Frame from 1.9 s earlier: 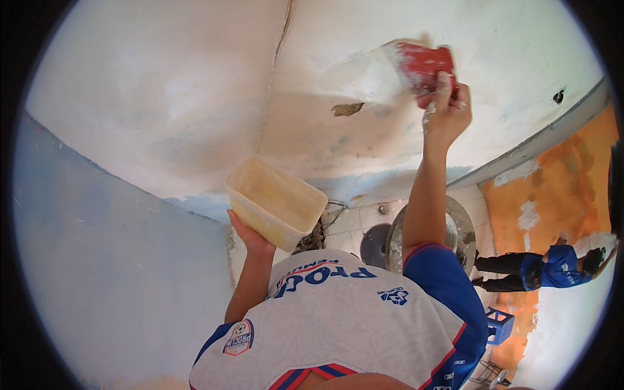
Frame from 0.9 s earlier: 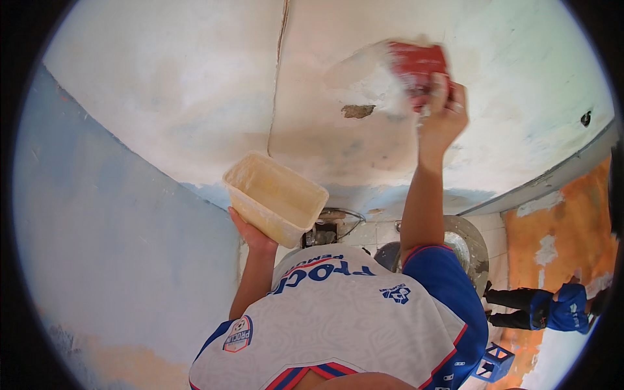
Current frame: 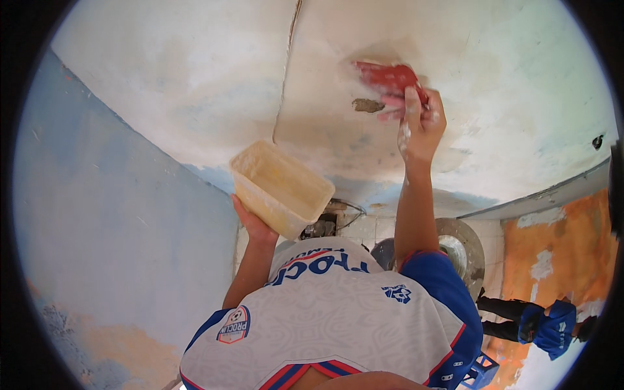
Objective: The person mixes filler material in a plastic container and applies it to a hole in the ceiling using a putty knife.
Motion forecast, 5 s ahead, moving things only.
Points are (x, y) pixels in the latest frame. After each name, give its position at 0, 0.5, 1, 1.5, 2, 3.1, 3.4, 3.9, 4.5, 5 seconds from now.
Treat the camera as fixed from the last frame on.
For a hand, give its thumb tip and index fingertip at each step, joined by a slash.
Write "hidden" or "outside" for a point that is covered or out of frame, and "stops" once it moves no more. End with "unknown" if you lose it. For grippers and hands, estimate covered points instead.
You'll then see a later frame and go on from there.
cream plastic filler container: (280, 189) (280, 188) (276, 191) (276, 192) (272, 192) (264, 198) (263, 200) (264, 195) stops
red putty knife: (389, 78) (445, 66) (387, 88) (388, 86) (400, 97) (373, 99) (403, 95) (378, 88) (387, 88) (455, 78)
right hand: (423, 89)/(415, 86) (451, 88)/(443, 82) (412, 99)/(406, 98) (410, 104)/(408, 102) (406, 120)/(403, 118) (386, 120)/(382, 118) (407, 116)/(403, 116) (402, 108)/(401, 108) (426, 94)/(419, 95) (461, 99)/(452, 99)

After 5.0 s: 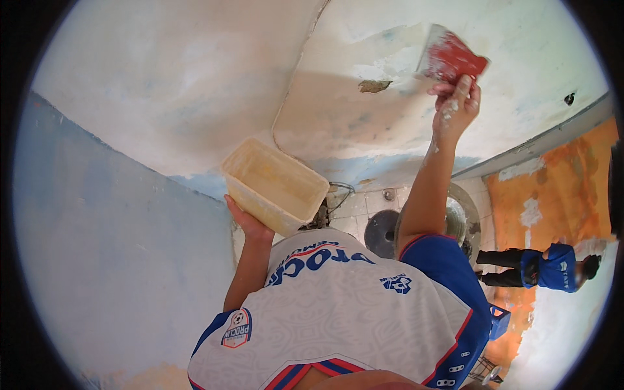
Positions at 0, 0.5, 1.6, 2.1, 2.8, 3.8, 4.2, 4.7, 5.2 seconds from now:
cream plastic filler container: (274, 187) (273, 189) (266, 199) (276, 198) hidden (264, 187) (274, 181) (259, 168) (269, 177)
red putty knife: (449, 57) (391, 78) (413, 60) (352, 65) (353, 64) (408, 91) (333, 126) (259, 159) (259, 171)
left hand: (226, 196)/(247, 173) (225, 201)/(245, 177) (220, 216)/(238, 191) (226, 211)/(245, 188) unknown
right hand: (456, 75)/(447, 75) (428, 82)/(420, 87) (422, 82)/(412, 82) (383, 79)/(377, 79) (379, 75)/(373, 77) (438, 107)/(420, 89) (364, 138)/(369, 113) (286, 171)/(284, 163) (284, 182)/(282, 173)

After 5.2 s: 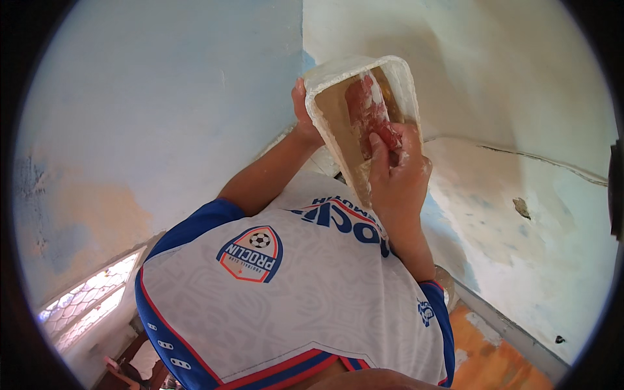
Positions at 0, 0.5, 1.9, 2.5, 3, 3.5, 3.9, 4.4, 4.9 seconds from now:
cream plastic filler container: (361, 122) (357, 154) (424, 184) (375, 158) (371, 152) (367, 146) (364, 142) (367, 144) (357, 143)
red putty knife: (371, 110) (389, 152) (477, 254) (485, 166) (493, 161) (472, 146) (474, 144) (523, 179) (490, 178)
left hand: (293, 79)/(346, 73) (315, 100)/(365, 106) (406, 129)/(434, 144) (340, 108)/(377, 112) unknown
right hand: (378, 140)/(385, 132) (390, 185)/(408, 174) (476, 274)/(487, 268) (489, 185)/(484, 180) (490, 182)/(488, 178) (485, 170)/(483, 168) (487, 171)/(485, 171) (517, 199)/(516, 198) (491, 195)/(490, 194)

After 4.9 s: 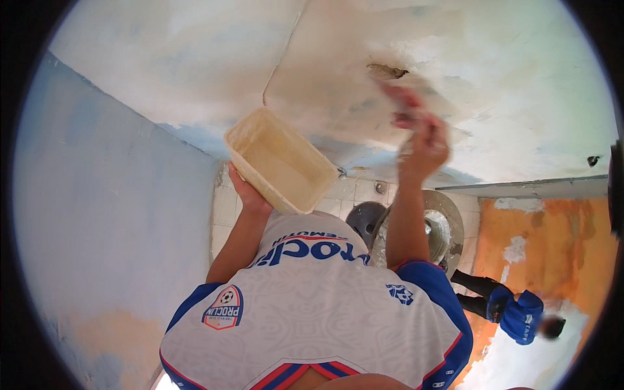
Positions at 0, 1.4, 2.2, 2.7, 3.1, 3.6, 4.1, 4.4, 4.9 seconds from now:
red putty knife: (402, 97) (384, 112) (435, 110) (397, 107) (415, 99) (414, 108) (425, 104) (407, 107) (440, 111)
left hand: (229, 161)/(255, 138) (241, 152)/(270, 137) (238, 158)/(266, 141) stops
right hand: (415, 110)/(415, 109) (410, 120)/(408, 120) (442, 122)/(440, 121) (423, 112)/(420, 113) (434, 111)/(429, 110) (424, 120)/(423, 120) (441, 119)/(439, 120) (428, 120)/(425, 120) (444, 129)/(439, 125)

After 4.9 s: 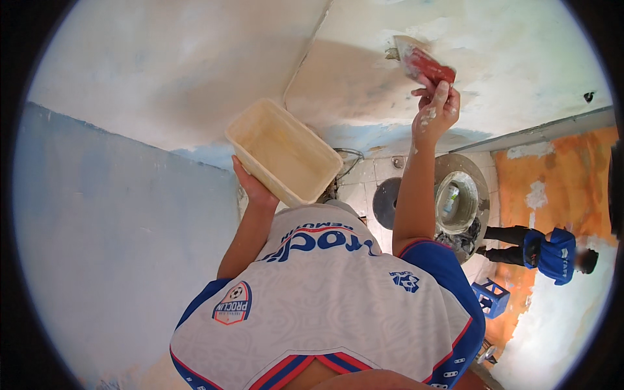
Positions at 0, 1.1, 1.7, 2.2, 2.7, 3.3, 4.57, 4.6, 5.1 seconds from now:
cream plastic filler container: (284, 153) (282, 158) (282, 152) (275, 143) (284, 126) (282, 131) (273, 139) (273, 140) (234, 152)
red putty knife: (423, 64) (424, 62) (357, 68) (391, 78) (308, 99) (282, 126) (255, 157) (253, 156) (231, 144)
left hand: (234, 158)/(257, 137) (234, 161)/(257, 142) (232, 157)/(255, 136) (220, 146)/(244, 117) (221, 128)/(253, 97) (215, 138)/(252, 102) (212, 154)/(239, 120) (212, 154)/(239, 121) (182, 171)/(200, 131)
right hand: (432, 80)/(426, 79) (438, 80)/(433, 78) (389, 72)/(387, 75) (429, 98)/(423, 81) (343, 132)/(332, 121) (301, 135)/(287, 106) (274, 158)/(259, 139) (272, 158)/(257, 138) (249, 135)/(242, 106)

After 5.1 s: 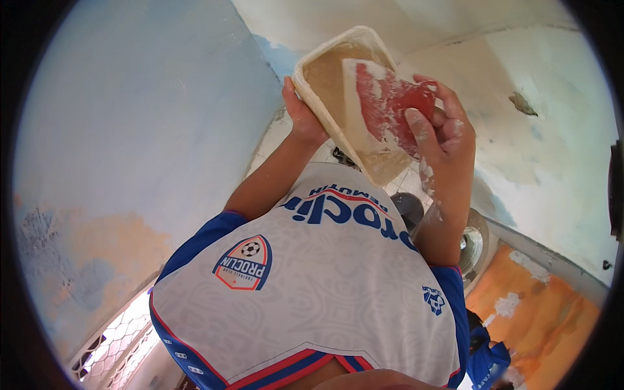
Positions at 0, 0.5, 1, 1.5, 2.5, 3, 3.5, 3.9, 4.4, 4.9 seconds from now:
cream plastic filler container: (353, 102) (334, 104) (367, 106) (398, 110) (444, 118) (422, 117) (400, 107) (398, 105) stops
red putty knife: (385, 105) (365, 99) (370, 148) (454, 166) (563, 112) (589, 125) (571, 121) (557, 113) (590, 136) (563, 132)
left hand: (283, 81)/(332, 58) (270, 71)/(320, 62) unknown
right hand: (413, 114)/(419, 82) (395, 110)/(406, 87) (380, 200)/(393, 154) (456, 198)/(465, 176) (574, 129)/(568, 127) (598, 142)/(593, 138) (582, 135)/(578, 128) (576, 133)/(572, 126) (594, 152)/(589, 144) (576, 145)/(574, 141)

